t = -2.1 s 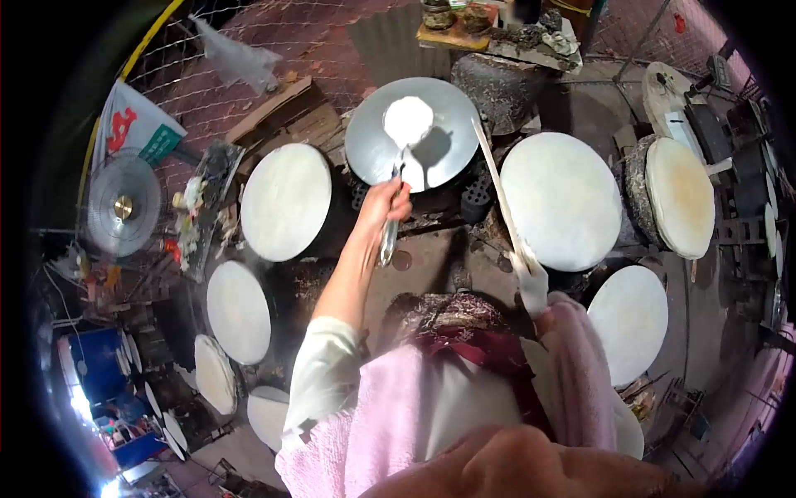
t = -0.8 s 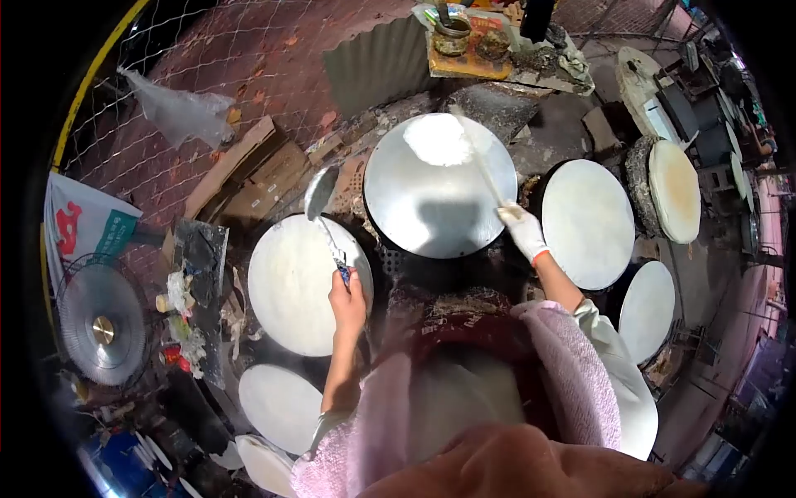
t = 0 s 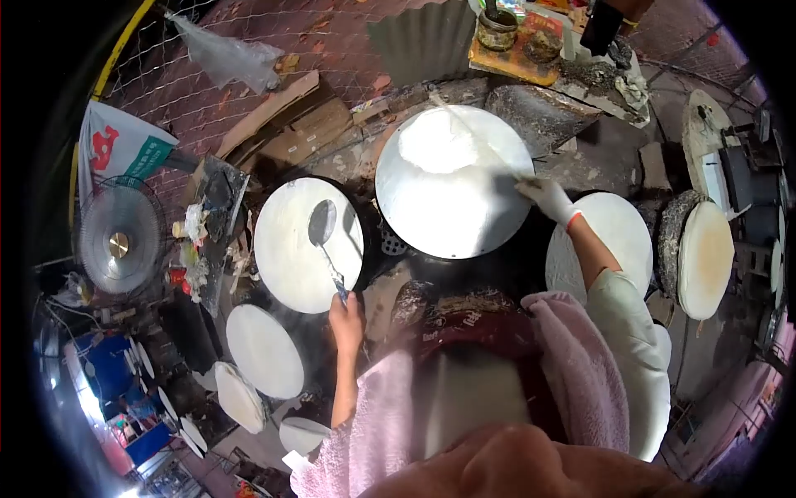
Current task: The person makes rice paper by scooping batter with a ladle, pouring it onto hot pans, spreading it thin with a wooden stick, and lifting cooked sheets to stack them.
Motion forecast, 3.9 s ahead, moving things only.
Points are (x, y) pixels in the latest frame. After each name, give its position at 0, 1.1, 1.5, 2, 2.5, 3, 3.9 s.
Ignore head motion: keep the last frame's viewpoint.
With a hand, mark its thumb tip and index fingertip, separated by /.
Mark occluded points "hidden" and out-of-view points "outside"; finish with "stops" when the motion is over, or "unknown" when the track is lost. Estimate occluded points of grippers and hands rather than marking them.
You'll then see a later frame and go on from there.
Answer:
metal ladle: (332, 265) (361, 212) (388, 254) (309, 259) (302, 295) (335, 309) (357, 314)
long flat wooden stick: (490, 154) (493, 185) (470, 221) (384, 232) (402, 243) (473, 259) (467, 155)
left hand: (350, 294)/(350, 301) (367, 240)/(361, 244) (382, 291)/(377, 291) (322, 297)/(323, 296) (314, 323)/(317, 323) (353, 335)/(356, 337) (376, 337)/(377, 346)
right hand: (516, 189)/(514, 185) (524, 189)/(516, 183) (525, 235)/(519, 227) (386, 251)/(388, 253) (422, 277)/(433, 278) (486, 282)/(493, 277) (504, 202)/(520, 177)

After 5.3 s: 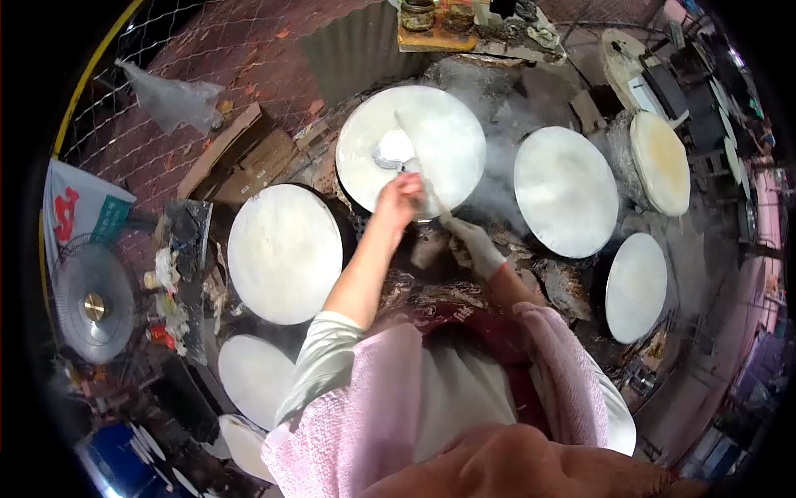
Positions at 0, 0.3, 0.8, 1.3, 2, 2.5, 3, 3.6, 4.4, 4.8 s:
metal ladle: (403, 174) (359, 209) (342, 435) outside outside outside outside outside outside outside
long flat wooden stick: (427, 184) (462, 193) (371, 293) (301, 465) outside outside (273, 467) (324, 444) (345, 479) (346, 480)
round rice paper sheet with a golden patch: (329, 470) (329, 470) (329, 470) (350, 477) (303, 479) (227, 470) (248, 447) (250, 440) stops
left hand: (404, 178)/(411, 179) (353, 231)/(371, 231) (356, 443)/(362, 438) outside outside outside outside (353, 497)/outside outside outside
right hand: (454, 221)/(448, 219) (470, 207)/(469, 197) (420, 303)/(411, 291) (331, 464)/(314, 446) outside (247, 486)/(248, 496) (266, 461)/(261, 465) (343, 431)/(340, 426) (362, 472)/(360, 466) (353, 469)/(351, 464)

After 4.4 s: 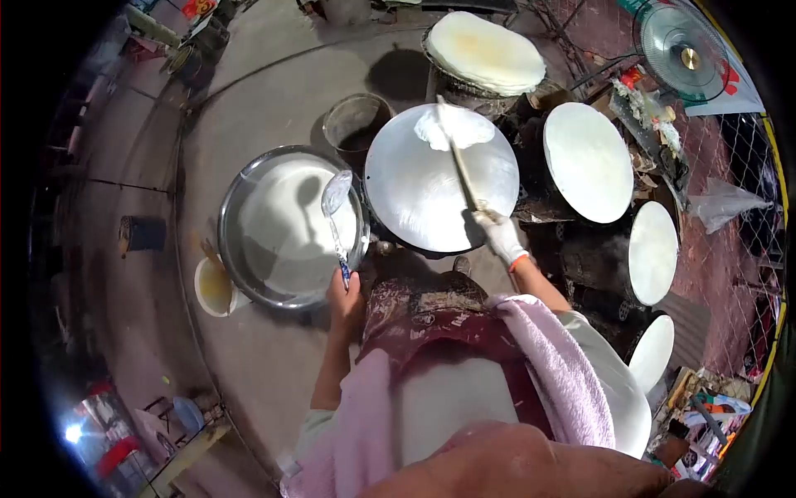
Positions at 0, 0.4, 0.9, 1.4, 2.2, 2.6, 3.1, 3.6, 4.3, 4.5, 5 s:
metal ladle: (338, 243) (348, 256) (360, 281) (348, 279) (420, 275) (335, 270) (303, 325) (359, 329) (369, 330) (375, 339) (382, 325)
long flat wooden stick: (463, 174) (454, 171) (456, 175) (457, 143) (485, 220) (410, 233) (424, 244) (484, 228) (509, 210) (496, 160) (532, 184)
left hand: (354, 274)/(351, 277) (368, 284)/(365, 288) (382, 301)/(380, 306) (371, 298)/(367, 303) (420, 313)/(412, 311) (356, 302)/(354, 302) (327, 344)/(330, 348) (383, 341)/(385, 344) (393, 341)/(395, 344) (399, 347)/(401, 350) (405, 333)/(407, 338)
right hand: (479, 215)/(478, 212) (489, 206)/(486, 201) (507, 188)/(497, 181) (506, 163)/(494, 156) (540, 227)/(529, 220) (422, 256)/(415, 260) (447, 268)/(453, 270) (506, 252)/(509, 250) (529, 218)/(528, 216) (526, 187)/(528, 175) (534, 224)/(533, 211)

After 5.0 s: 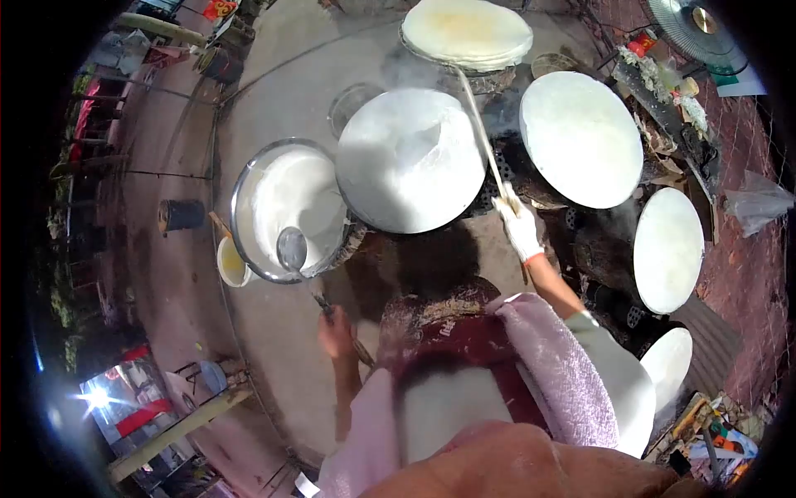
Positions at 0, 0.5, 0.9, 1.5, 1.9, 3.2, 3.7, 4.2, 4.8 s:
metal ladle: (316, 296) (325, 278) (336, 216) (355, 204) (327, 205) (613, 311) (656, 187) (673, 178) (681, 371)
long flat wooden stick: (490, 162) (460, 197) (453, 201) (395, 219) (381, 233) (653, 348) (704, 279) (754, 279) outside
round white rice paper sheet: (668, 250) (668, 250) (668, 250) (668, 250) (668, 250) (668, 250) (665, 251) (697, 264) outside
left hand: (337, 306)/(339, 311) (347, 290)/(351, 296) (350, 228)/(350, 239) (368, 214)/(366, 216) (317, 219)/(327, 215) (595, 308)/(603, 327) (643, 183)/(651, 201) (668, 170)/(667, 185) (686, 359)/(676, 370)
right hand: (490, 206)/(496, 191) (483, 225)/(481, 216) (479, 225)/(480, 213) (407, 265)/(412, 254) (383, 262)/(390, 254) (630, 365)/(636, 368) (679, 293)/(686, 303) (717, 299)/(722, 303) outside

